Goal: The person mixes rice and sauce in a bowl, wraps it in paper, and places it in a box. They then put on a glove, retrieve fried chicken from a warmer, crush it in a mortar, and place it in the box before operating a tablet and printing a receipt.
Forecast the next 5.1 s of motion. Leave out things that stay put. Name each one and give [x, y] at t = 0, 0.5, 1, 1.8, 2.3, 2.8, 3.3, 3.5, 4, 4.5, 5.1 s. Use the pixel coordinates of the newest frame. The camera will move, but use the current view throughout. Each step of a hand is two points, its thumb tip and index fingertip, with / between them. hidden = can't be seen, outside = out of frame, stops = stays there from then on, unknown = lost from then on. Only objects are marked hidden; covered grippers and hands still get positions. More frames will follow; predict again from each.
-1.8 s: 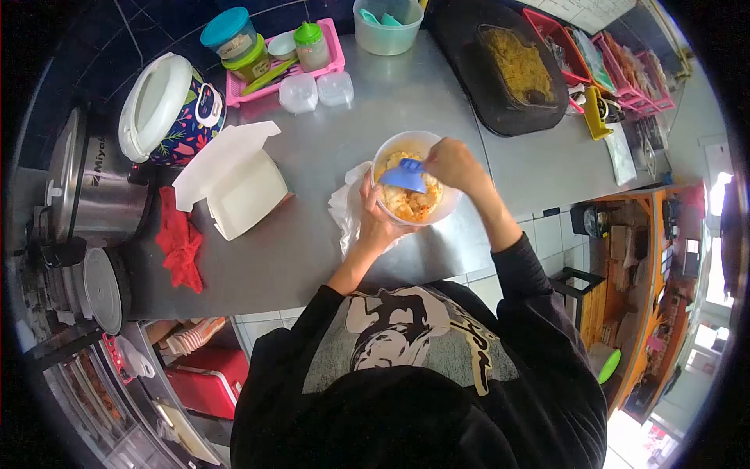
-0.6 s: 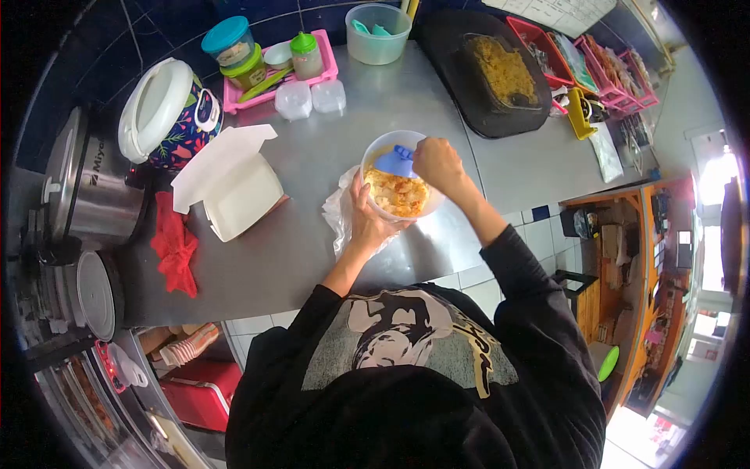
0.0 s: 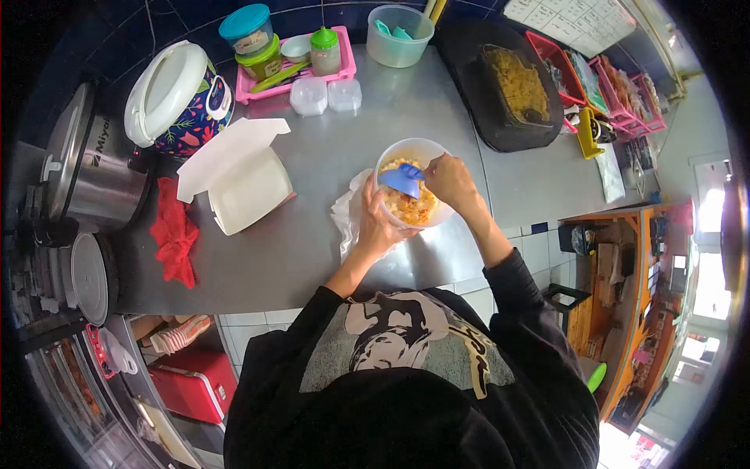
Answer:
translucent plastic mixing bowl: [415, 184] [413, 183] [414, 183] [415, 180] [424, 192] [422, 180] [430, 179] [427, 181] [420, 177] [418, 172] [426, 158]
blue plastic rice scoop: [405, 178] [406, 174] [413, 169] [420, 164] [419, 199] [412, 189] [442, 179] [424, 197] [426, 173] [442, 146] [444, 153]
left hand: [421, 226]/[384, 189] [419, 227]/[382, 187] [418, 229]/[379, 188] [419, 221]/[385, 188] [424, 229]/[394, 196] [429, 220]/[400, 185] [408, 216]/[375, 175] [405, 196]/[384, 180] [402, 209]/[399, 179] [401, 209]/[387, 170] [398, 200]/[379, 144]
right hand: [429, 169]/[432, 172] [424, 169]/[427, 171] [429, 163]/[429, 161] [443, 170]/[446, 173] [442, 198]/[435, 205] [432, 191]/[428, 194] [463, 198]/[464, 189] [443, 193]/[446, 191] [445, 169]/[452, 172] [458, 172]/[458, 163] [466, 176]/[466, 168]

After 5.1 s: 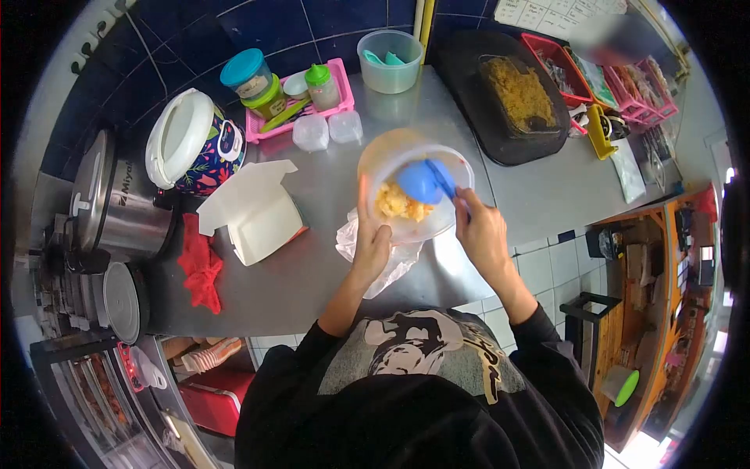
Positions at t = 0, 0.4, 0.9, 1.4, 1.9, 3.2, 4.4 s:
translucent plastic mixing bowl: [414, 188] [434, 189] [442, 187] [433, 185] [432, 187] [422, 185] [424, 177]
blue plastic rice scoop: [431, 181] [438, 204] [433, 198] [424, 192] [431, 186] [411, 196] [427, 179]
left hand: [390, 231]/[367, 179] [406, 235]/[385, 181] [414, 233]/[387, 179] [403, 228]/[378, 175] [403, 230]/[375, 179] [399, 229]/[371, 183] [397, 218]/[377, 167]
right hand: [455, 202]/[456, 193] [454, 208]/[449, 212] [459, 221]/[461, 213] [457, 204]/[459, 198] [461, 203]/[462, 197] [437, 215]/[439, 202] [458, 195]/[459, 195]

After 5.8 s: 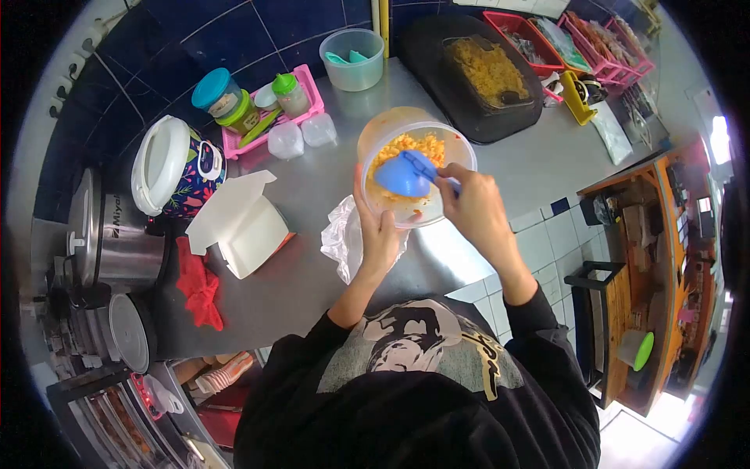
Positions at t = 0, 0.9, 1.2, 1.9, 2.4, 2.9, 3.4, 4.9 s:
translucent plastic mixing bowl: [415, 168] [410, 167] [411, 175] [411, 177] [411, 182] [397, 165] [401, 167] [403, 156]
blue plastic rice scoop: [412, 172] [399, 175] [403, 171] [396, 178] [400, 187] [405, 178] [398, 176] [404, 155]
left hand: [393, 212]/[360, 166] [391, 209]/[357, 165] [386, 217]/[359, 169] [385, 221]/[359, 171] [383, 224]/[359, 176] [373, 209]/[344, 163] [383, 210]/[358, 165] [369, 189]/[350, 147]
right hand: [443, 182]/[442, 181] [432, 174]/[436, 173] [437, 170]/[439, 167] [433, 174]/[435, 171] [431, 183]/[433, 181] [434, 197]/[433, 183] [425, 188]/[425, 189] [435, 183]/[419, 153]

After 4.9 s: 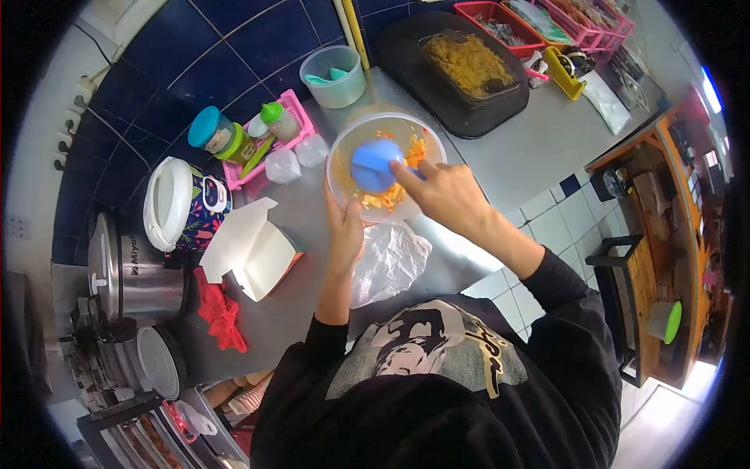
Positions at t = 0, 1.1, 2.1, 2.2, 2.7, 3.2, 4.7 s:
translucent plastic mixing bowl: [386, 165] [383, 162] [407, 183] [408, 183] [397, 185] [400, 163] [394, 150]
blue plastic rice scoop: [381, 165] [394, 174] [399, 190] [398, 190] [405, 191] [411, 173] [402, 235]
white rice wrapping paper: [387, 263] [387, 263] [387, 263] [387, 263] [387, 263] [387, 263] [361, 259]
left hand: [357, 203]/[334, 166] [368, 201]/[349, 156] [385, 151]/[392, 134] [385, 150]/[391, 134] [386, 171]/[386, 149] [390, 168]/[379, 136] [385, 288]/[348, 265]
right hand: [416, 187]/[395, 161] [408, 174]/[403, 177] [419, 188]/[417, 197] [416, 188]/[411, 195] [415, 190]/[414, 194] [431, 178]/[426, 184] [426, 233]/[427, 238]

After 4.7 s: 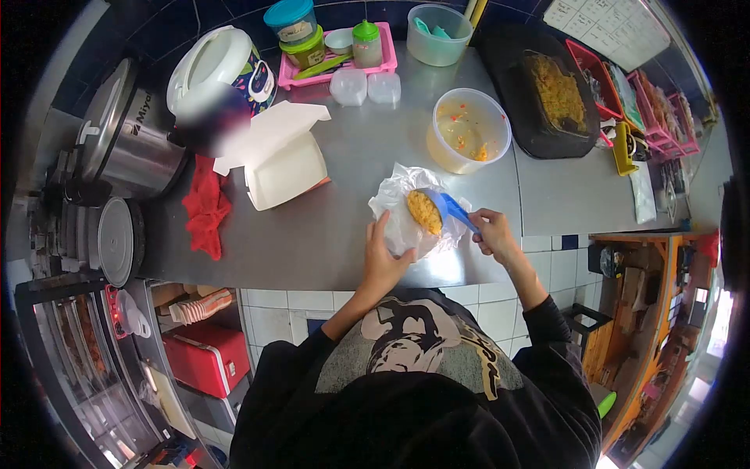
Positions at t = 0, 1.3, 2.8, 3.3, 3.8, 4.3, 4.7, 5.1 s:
blue plastic rice scoop: [443, 208] [440, 214] [471, 128] stops
white rice wrapping paper: [417, 212] [413, 234] [408, 221] [416, 223] [415, 228] [419, 233] [421, 223] [366, 153]
left hand: [412, 251]/[387, 212] [381, 248]/[391, 246] [413, 243]/[422, 233] [376, 232]/[383, 226] [390, 216]/[393, 205] [385, 238]/[390, 230] [394, 224]/[396, 213] [360, 187]/[348, 170]
right hand: [470, 217]/[467, 221] [469, 254]/[470, 231] [435, 237]/[429, 227] [436, 249]/[428, 238] [446, 230]/[445, 223] [446, 254]/[441, 236] [436, 221]/[437, 215] [422, 125]/[369, 137]

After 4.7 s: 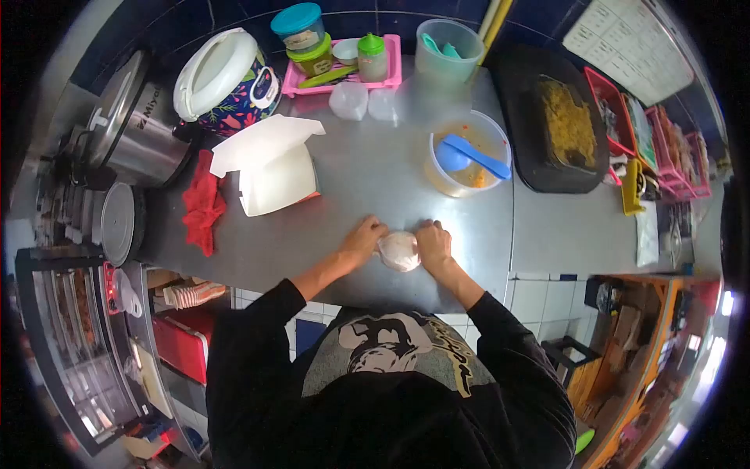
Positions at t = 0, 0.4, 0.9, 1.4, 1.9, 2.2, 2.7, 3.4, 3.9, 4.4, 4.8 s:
white rice wrapping paper: [400, 250] [334, 196] [146, 274] [235, 195] hidden hidden hidden hidden hidden hidden hidden
clear plastic glove: hidden hidden [132, 370] [132, 370] [132, 370] [132, 370] [136, 377] [141, 396] [126, 405] [111, 397] [109, 360]
left hand: [378, 245]/[381, 235] [319, 222]/[307, 205] [134, 285]/[130, 256] [179, 301]/[186, 277] [188, 383]/[188, 373] [169, 395]/[164, 388] [143, 402]/[140, 398] [146, 401]/[141, 398] [139, 402]/[136, 398] [119, 398]/[114, 390] [113, 363]/[109, 353]
right hand: [421, 247]/[422, 241] [394, 160]/[344, 166] [136, 303]/[164, 231] [221, 188]/[246, 179] [265, 162]/[289, 157] [135, 291]/[131, 287] [138, 376]/[138, 373] [145, 389]/[141, 388] [134, 408]/[131, 410] [126, 406]/[122, 408] [113, 389]/[108, 389]

